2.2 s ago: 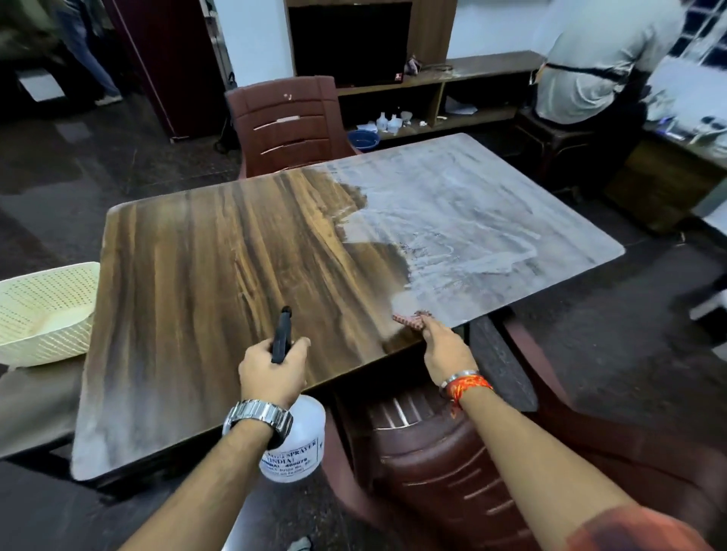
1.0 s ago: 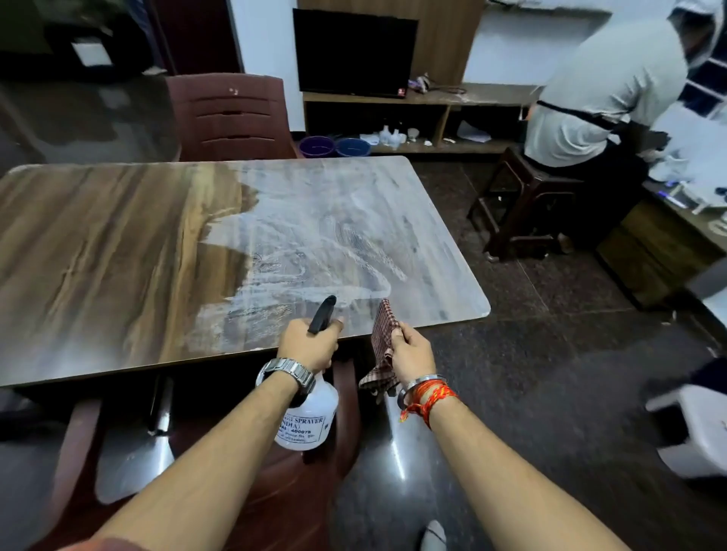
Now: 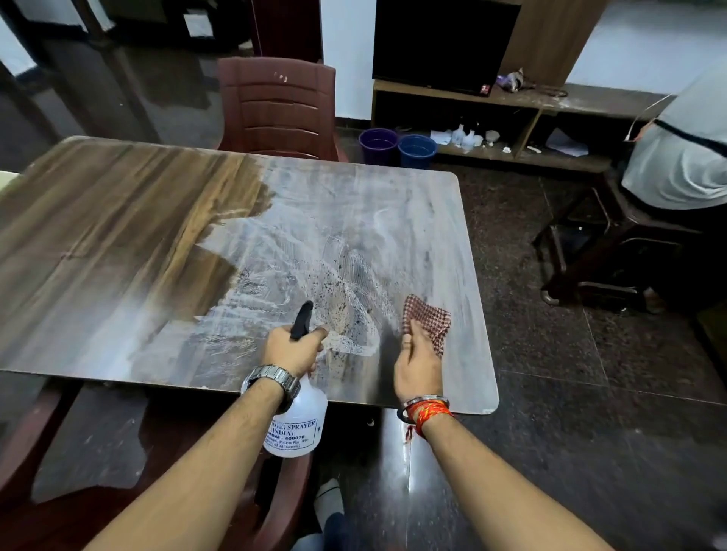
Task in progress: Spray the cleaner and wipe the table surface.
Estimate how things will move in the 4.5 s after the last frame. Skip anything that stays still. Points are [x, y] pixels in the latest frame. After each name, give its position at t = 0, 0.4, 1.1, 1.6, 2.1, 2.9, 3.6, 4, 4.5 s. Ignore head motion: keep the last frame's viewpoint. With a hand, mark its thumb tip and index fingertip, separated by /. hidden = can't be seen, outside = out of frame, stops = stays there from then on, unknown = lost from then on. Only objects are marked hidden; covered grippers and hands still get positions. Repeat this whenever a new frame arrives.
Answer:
white spray bottle with black trigger: [302, 403] [266, 381] [221, 423] [193, 419] [169, 390] [185, 352] [236, 354] [248, 377] [311, 422]
red checkered cloth: [426, 324] [397, 324] [279, 279] [206, 311] [171, 333] [243, 204] [330, 222] [323, 313] [281, 353]
left hand: [325, 331]/[319, 346] [276, 305]/[274, 323] [211, 353]/[214, 370] [177, 352]/[180, 373] [150, 331]/[154, 352] [174, 303]/[171, 326] [231, 300]/[230, 312] [246, 313]/[245, 324] [278, 358]/[282, 375]
right hand: [406, 336]/[410, 321] [368, 336]/[380, 316] [276, 304]/[266, 288] [216, 332]/[195, 325] [182, 368]/[165, 367] [231, 218]/[225, 207] [313, 242]/[311, 225] [340, 340]/[317, 326] [298, 391]/[276, 388]

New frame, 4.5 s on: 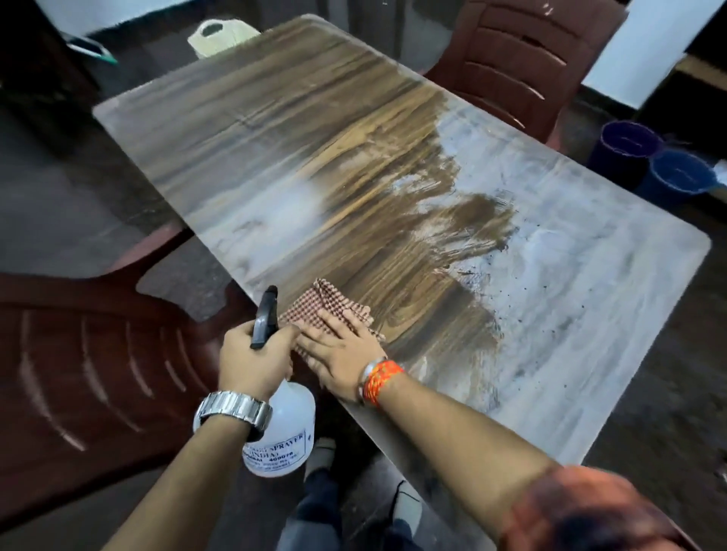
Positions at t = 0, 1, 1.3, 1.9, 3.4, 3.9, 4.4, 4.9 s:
white spray bottle with black trigger: [282, 409] outside outside outside [695, 412] [694, 390] [627, 417] [546, 384]
red checkered cloth: [325, 315] [456, 469] [482, 361] [484, 480] [635, 271] [617, 306] [560, 305] [506, 203]
left hand: [299, 324]/[292, 342] [412, 491]/[414, 516] [425, 521]/[428, 542] [505, 535]/outside [641, 325]/[641, 349] [642, 307]/[642, 334] [558, 338]/[576, 361] [496, 304]/[497, 331]
right hand: [312, 362]/[301, 341] [463, 539]/[432, 492] [468, 400]/[452, 362] outside/[468, 538] [655, 305]/[621, 284] [646, 348]/[608, 334] [580, 349]/[543, 325] [499, 225]/[484, 205]

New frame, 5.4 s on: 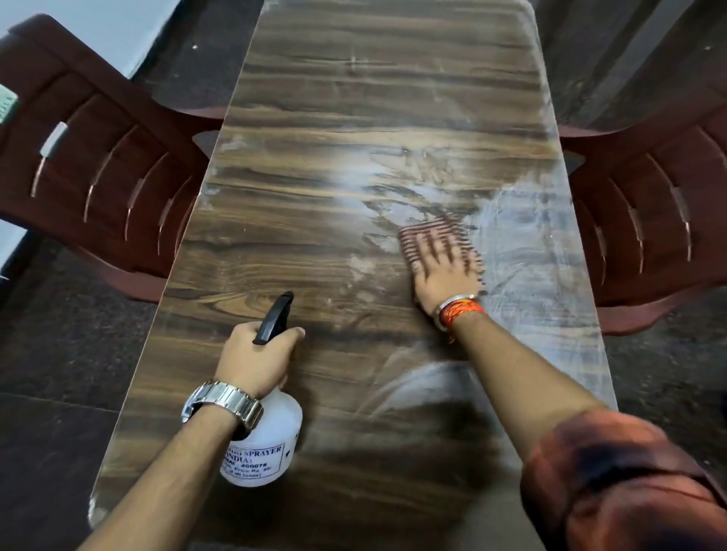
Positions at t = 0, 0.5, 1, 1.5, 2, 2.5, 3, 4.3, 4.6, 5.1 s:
white spray bottle with black trigger: [269, 418] [300, 379] [351, 332] [379, 353] [353, 407] [330, 448] [334, 513] [361, 528] [381, 500] [430, 503]
red checkered cloth: [440, 250] [382, 219] [459, 199] [475, 257] [439, 336] [395, 404] [453, 417] [413, 374] [523, 352] [619, 482]
left hand: [300, 330]/[288, 354] [325, 298]/[319, 323] [379, 259]/[361, 283] [412, 282]/[396, 300] [401, 330]/[380, 347] [384, 368]/[372, 379] [387, 417]/[368, 431] [389, 422]/[370, 445] [412, 401]/[404, 424] [468, 412]/[459, 431]
right hand: [418, 262]/[420, 235] [379, 241]/[367, 221] [453, 221]/[443, 201] [470, 287]/[457, 261] [427, 378]/[415, 341] [350, 458]/[345, 411] [411, 459]/[424, 411] [384, 414]/[378, 371] [499, 363]/[499, 325] [578, 497]/[580, 447]

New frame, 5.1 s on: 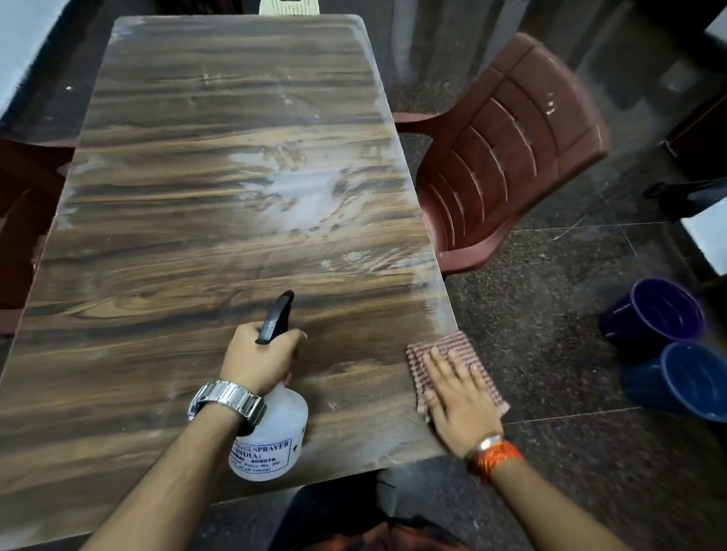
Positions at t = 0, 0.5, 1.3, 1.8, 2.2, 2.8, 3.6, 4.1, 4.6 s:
white spray bottle with black trigger: [275, 414] [299, 395] [423, 359] [403, 327] [385, 279] [389, 251] [427, 232] [455, 232] [546, 121]
red checkered cloth: [454, 371] [424, 288] [372, 281] [349, 266] [294, 187] [278, 134] [369, 102] [413, 188] [557, 82]
left hand: [302, 335]/[295, 351] [323, 318]/[314, 332] [390, 296]/[397, 308] [363, 273]/[372, 285] [347, 241]/[356, 250] [350, 221]/[356, 228] [396, 200]/[400, 210] [431, 196]/[427, 202] [552, 90]/[540, 78]
right hand: [427, 393]/[427, 355] [401, 302]/[397, 275] [382, 322]/[351, 319] [372, 300]/[340, 304] [300, 198]/[276, 200] [282, 147]/[264, 140] [371, 113]/[359, 107] [406, 171]/[395, 176] [555, 46]/[547, 41]

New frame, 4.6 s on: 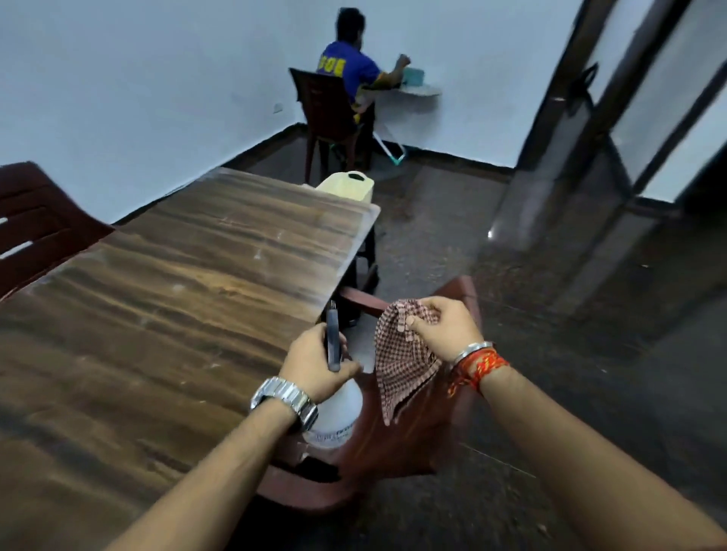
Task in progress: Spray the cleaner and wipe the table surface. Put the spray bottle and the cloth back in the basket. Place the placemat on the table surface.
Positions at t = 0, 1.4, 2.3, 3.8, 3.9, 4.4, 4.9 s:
white spray bottle with black trigger: [333, 400] [439, 189] [335, 184] [339, 211] stops
red checkered cloth: [403, 354] [446, 177] [347, 183] [350, 207] stops
left hand: [361, 367]/[343, 350] [447, 173]/[439, 167] [338, 174]/[328, 173] [302, 180]/[290, 185] [305, 186]/[287, 190] [301, 207]/[278, 201] [294, 208]/[277, 201]
right hand: [407, 318]/[413, 308] [457, 149]/[453, 150] [349, 163]/[343, 165] [312, 168]/[312, 169] [309, 174]/[308, 176] [305, 196]/[285, 192] [308, 199]/[289, 193]

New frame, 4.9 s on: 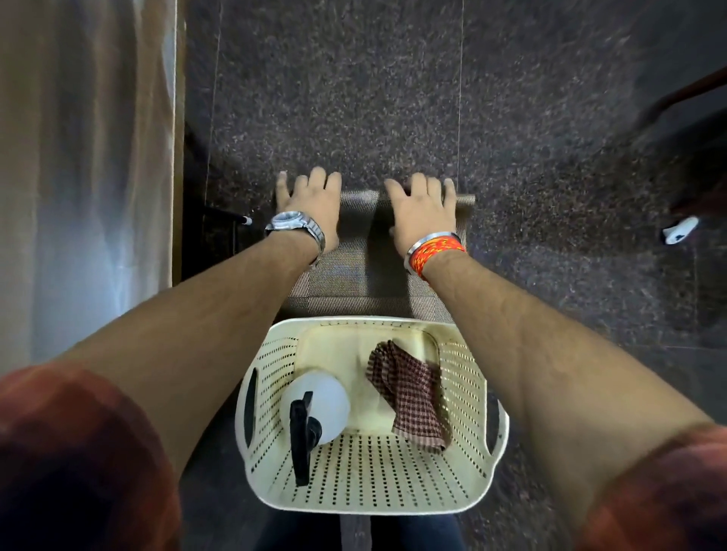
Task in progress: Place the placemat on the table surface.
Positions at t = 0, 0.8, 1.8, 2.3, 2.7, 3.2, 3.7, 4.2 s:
grey-brown woven placemat: [369, 248] hidden outside outside outside outside outside outside

